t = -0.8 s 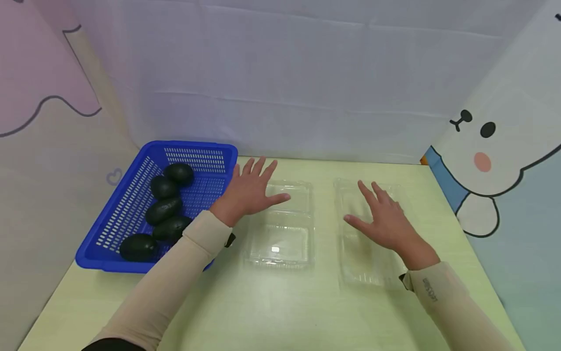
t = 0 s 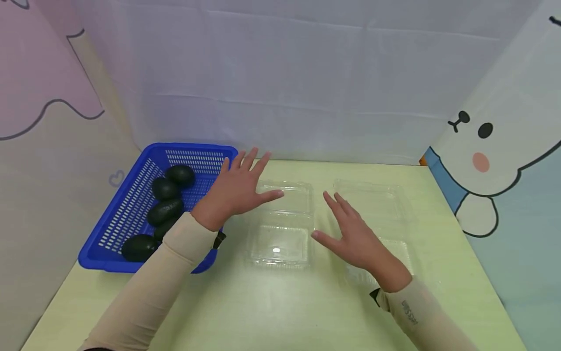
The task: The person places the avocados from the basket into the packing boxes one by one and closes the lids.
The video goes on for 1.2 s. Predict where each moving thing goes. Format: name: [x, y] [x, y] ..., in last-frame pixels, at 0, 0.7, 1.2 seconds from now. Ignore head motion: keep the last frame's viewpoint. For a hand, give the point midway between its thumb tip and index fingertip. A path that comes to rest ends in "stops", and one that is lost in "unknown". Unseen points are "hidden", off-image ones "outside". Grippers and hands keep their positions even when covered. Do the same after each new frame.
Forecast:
right hand: [317, 213] [304, 225] [306, 224]

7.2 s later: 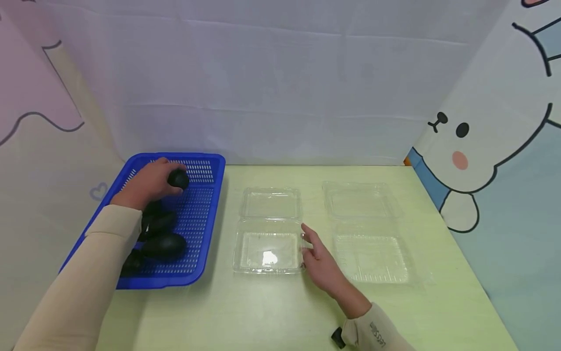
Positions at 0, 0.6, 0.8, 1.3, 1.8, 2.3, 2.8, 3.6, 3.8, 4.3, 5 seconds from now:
dark green avocado: [177, 178] [203, 171] [213, 173] [242, 193] [258, 213] [267, 228] [266, 235] [266, 243] stops
left hand: [183, 181] [210, 173] [219, 175] [248, 196] [264, 216] [270, 232] [268, 239] [267, 246] stops

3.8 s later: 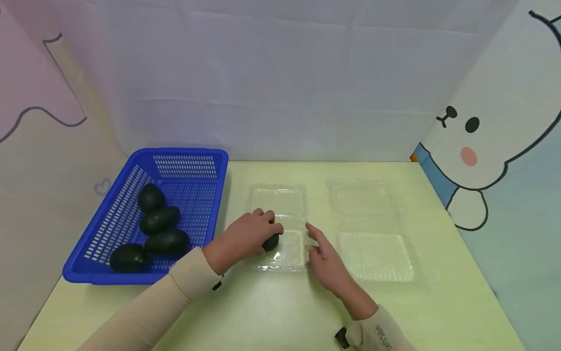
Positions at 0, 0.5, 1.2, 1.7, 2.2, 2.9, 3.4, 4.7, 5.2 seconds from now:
left hand: [270, 243] [270, 244] [270, 245] [270, 241] [268, 231] [239, 204] [217, 193] [175, 180] [170, 185]

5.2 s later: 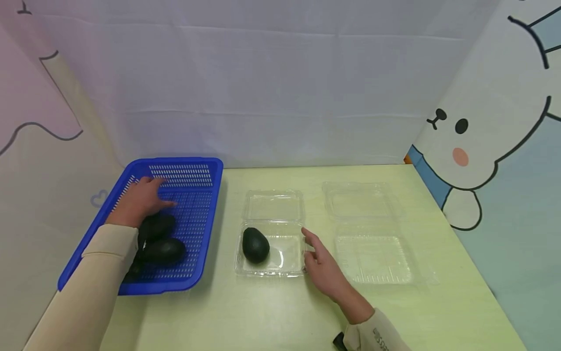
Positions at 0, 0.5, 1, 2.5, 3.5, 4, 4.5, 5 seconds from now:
dark green avocado: hidden hidden [159, 203] [174, 193] [208, 194] [233, 209] [258, 225] [282, 238]
left hand: [166, 193] [162, 199] [160, 202] [179, 195] [216, 195] [241, 209] [266, 226] [289, 242]

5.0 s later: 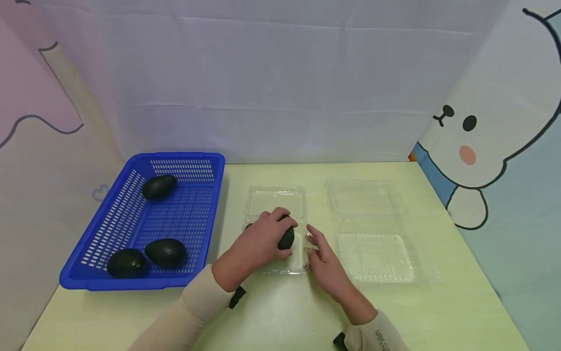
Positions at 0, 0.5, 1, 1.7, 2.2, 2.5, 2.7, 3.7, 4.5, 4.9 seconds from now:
dark green avocado: [285, 236] [292, 243] [294, 244] [293, 245] [291, 246] stops
left hand: [292, 239] [298, 247] [299, 249] [297, 251] [297, 250] [297, 246] [294, 243] [273, 212] [258, 205] [260, 210]

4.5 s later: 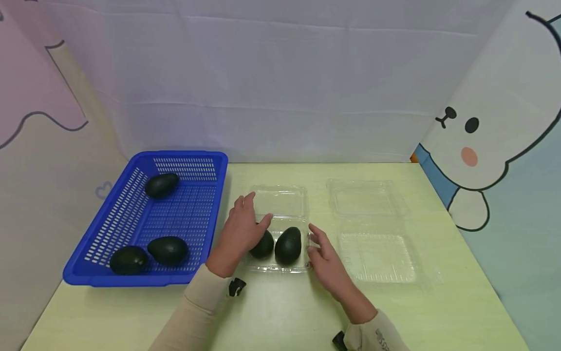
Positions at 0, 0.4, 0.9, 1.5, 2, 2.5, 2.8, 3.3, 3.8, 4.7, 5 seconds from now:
clear plastic clamshell box: [277, 229] [277, 229] [277, 229] [278, 228] [283, 222] [285, 220] [286, 220] [285, 225] [285, 232] [284, 240] [284, 241]
left hand: [260, 205] [262, 209] [258, 211] [258, 208] [260, 205] [259, 202] [258, 197] [256, 192] [255, 203] [260, 226] [262, 233]
right hand: [307, 236] [307, 227] [309, 215] [307, 213] [312, 210] [316, 207] [319, 204] [320, 199] [322, 205] [317, 227] [313, 238]

